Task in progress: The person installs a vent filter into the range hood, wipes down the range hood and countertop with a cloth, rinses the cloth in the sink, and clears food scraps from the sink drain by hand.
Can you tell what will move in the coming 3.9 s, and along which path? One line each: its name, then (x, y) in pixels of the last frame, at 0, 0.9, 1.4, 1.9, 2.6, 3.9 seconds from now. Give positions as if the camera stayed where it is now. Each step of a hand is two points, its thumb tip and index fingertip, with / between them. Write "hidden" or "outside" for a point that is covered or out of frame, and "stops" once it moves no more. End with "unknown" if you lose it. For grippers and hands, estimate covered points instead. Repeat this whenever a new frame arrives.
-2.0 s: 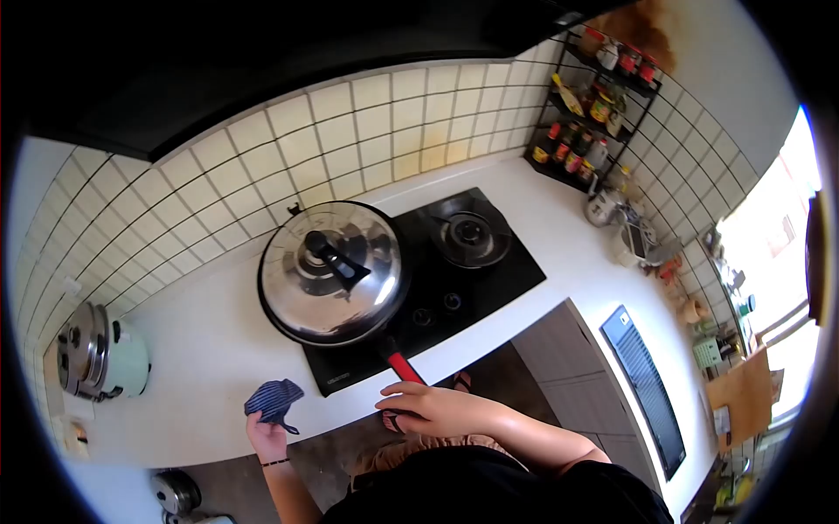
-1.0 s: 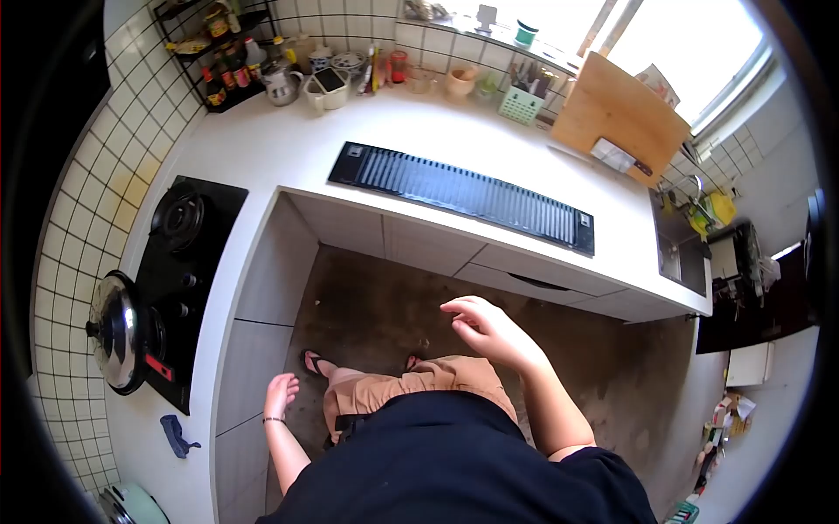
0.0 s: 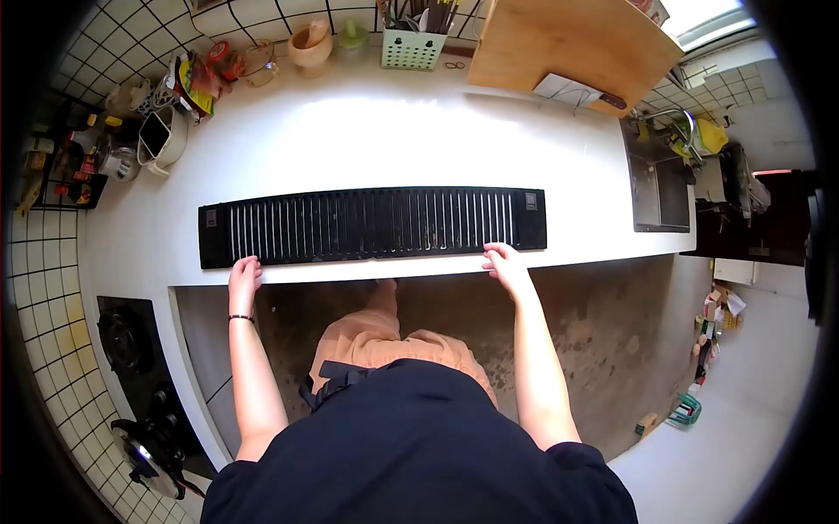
long black slotted vent filter: (374, 223) (370, 233) (370, 237) (374, 261) (376, 259) (384, 272)
left hand: (251, 259)/(255, 257) (202, 218)/(199, 233) (204, 224)/(201, 237) (209, 267)/(205, 280) (235, 295)/(250, 290) (192, 308)/(223, 285)
right hand: (489, 252)/(485, 247) (543, 202)/(545, 212) (541, 209)/(547, 216) (552, 238)/(556, 242) (547, 263)/(523, 265) (597, 264)/(590, 239)

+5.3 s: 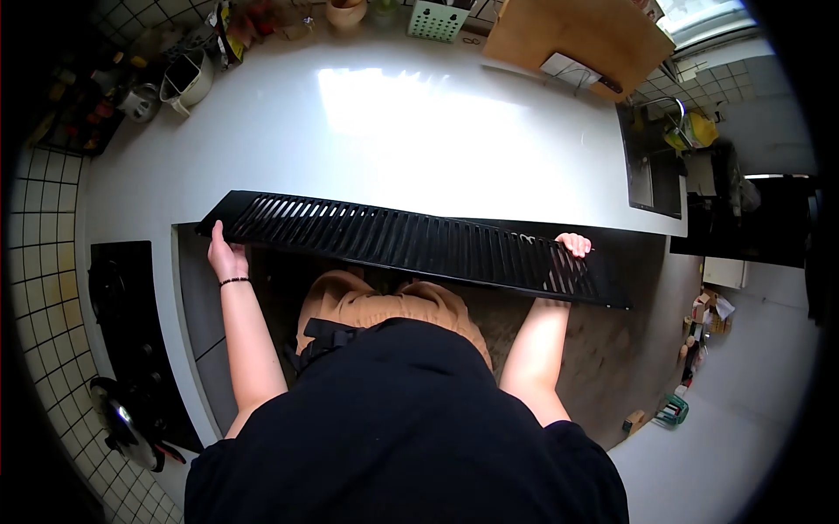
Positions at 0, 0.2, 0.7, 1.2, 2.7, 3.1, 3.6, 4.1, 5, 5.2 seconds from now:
long black slotted vent filter: (414, 246) (418, 249) (413, 255) (412, 255) (417, 209) (414, 205) (413, 200) (423, 199) stops
left hand: (216, 219)/(224, 218) (213, 225)/(223, 223) (195, 229)/(222, 212) (195, 225)/(216, 214) (196, 205)/(204, 221) stops
right hand: (590, 246)/(585, 253) (595, 248)/(587, 256) (589, 257)/(583, 263) (586, 263)/(579, 268) (563, 219)/(551, 202) (563, 214)/(545, 196) (571, 218)/(555, 204) (568, 210)/(561, 214) (567, 211)/(564, 212) (570, 209)/(566, 209)

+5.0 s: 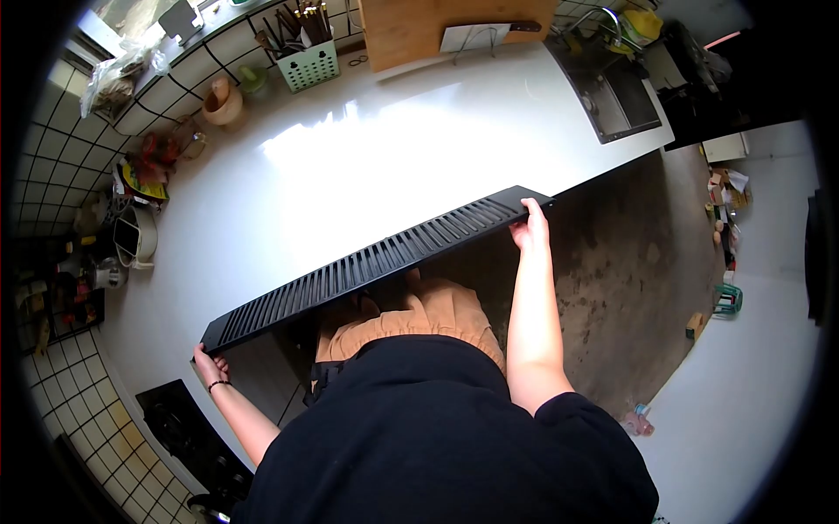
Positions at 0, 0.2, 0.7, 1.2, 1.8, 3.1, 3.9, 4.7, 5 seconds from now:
long black slotted vent filter: (371, 263) (370, 263) (326, 277) (256, 388) outside hidden hidden hidden hidden
left hand: (197, 341)/(208, 356) (198, 342)/(208, 354) (195, 348)/(208, 347) (237, 485)/(237, 472) outside unknown
right hand: (523, 197)/(521, 197) (524, 194)/(521, 194) (529, 188)/(524, 185) (418, 112)/(408, 114) (98, 414)/(98, 414) unknown

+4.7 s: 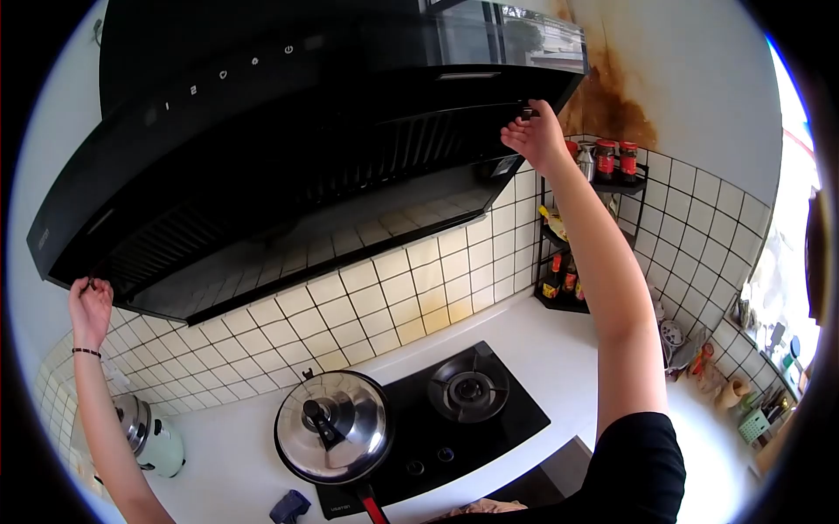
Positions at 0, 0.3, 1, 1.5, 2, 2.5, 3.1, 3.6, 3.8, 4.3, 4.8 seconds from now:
long black slotted vent filter: (304, 191) (301, 180) (293, 180) (292, 181) (300, 171) (296, 168) (292, 165) (303, 153) stops
left hand: (87, 274)/(92, 284) (87, 272)/(97, 274) (89, 263)/(94, 258) (86, 265)/(90, 261) (88, 265)/(93, 260) (93, 255)/(99, 261) (95, 254)/(108, 270) (139, 341)/(149, 351) (197, 453)/(206, 458) outside (298, 516)/(292, 502)
right hand: (530, 96)/(519, 119) (520, 97)/(514, 115) (515, 94)/(514, 107) (519, 96)/(517, 106) (520, 98)/(516, 106) (538, 99)/(530, 94) (526, 100)/(514, 104) (496, 195)/(493, 204) (482, 341)/(482, 347) (472, 436)/(466, 438) (378, 522)/(378, 515)

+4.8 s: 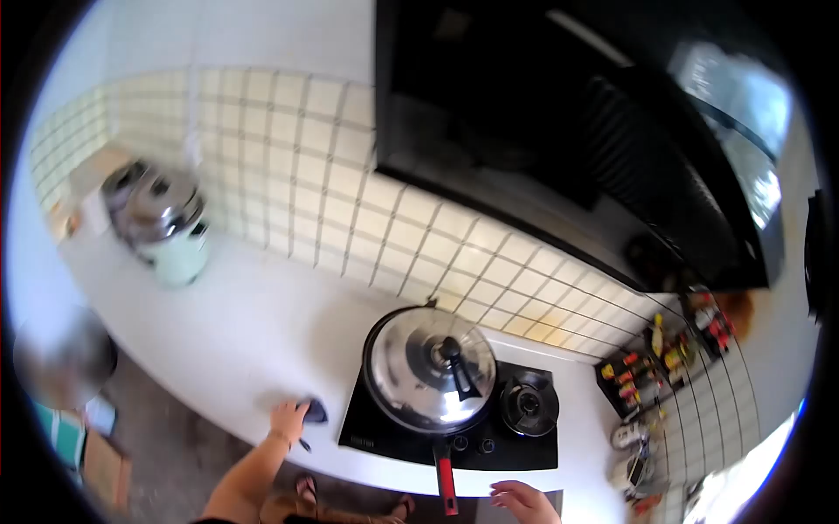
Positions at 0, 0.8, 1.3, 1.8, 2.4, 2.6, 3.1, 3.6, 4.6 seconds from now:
blue striped cloth: (308, 411) (392, 338) (518, 54) (598, 167) (725, 289) (725, 276) (734, 275) (728, 224) (496, 467)
left hand: (302, 424)/(306, 406) (307, 366)/(349, 357) (227, 339)/(249, 351) (355, 373)/(363, 391) (565, 422)/(552, 427) (573, 425)/(562, 431) (559, 429)/(555, 432) (552, 431)/(548, 434) (486, 472)/(478, 450)
right hand: (503, 494)/(495, 487) (385, 364)/(418, 334) (480, 83)/(506, 52) (615, 192)/(608, 175) (714, 294)/(731, 289) (711, 275)/(729, 274) (724, 270)/(737, 273) (727, 226)/(744, 223) (515, 464)/(481, 447)

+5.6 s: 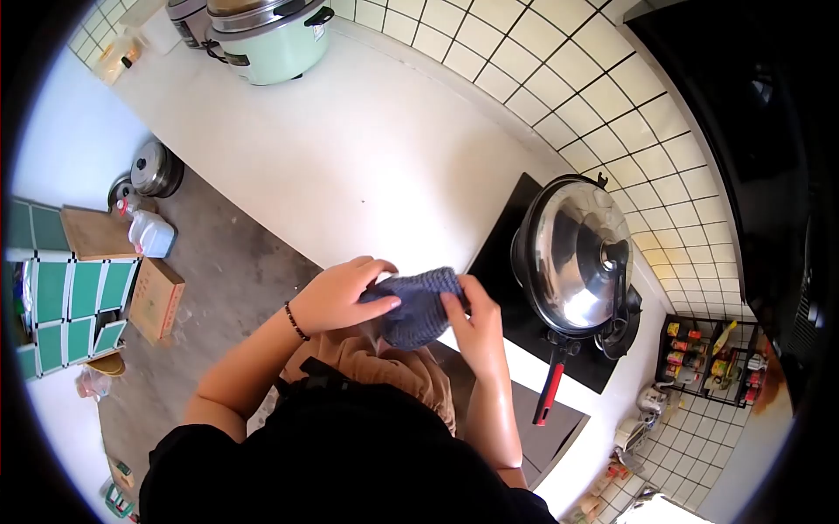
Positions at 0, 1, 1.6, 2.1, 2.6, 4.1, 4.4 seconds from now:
blue striped cloth: (417, 307) (441, 197) (377, 242) (406, 311) (405, 303) (594, 418) (572, 461)
left hand: (394, 300)/(392, 275) (296, 262)/(296, 262) (287, 198)/(292, 193) (318, 226)/(343, 201) (342, 244)/(354, 239) (610, 449)/(604, 452) (604, 453)/(598, 455)
right hand: (446, 295)/(450, 286) (414, 196)/(447, 188) (358, 253)/(380, 232) (389, 316)/(414, 311) (382, 309)/(402, 293) (586, 418)/(595, 418) (563, 463)/(572, 463)

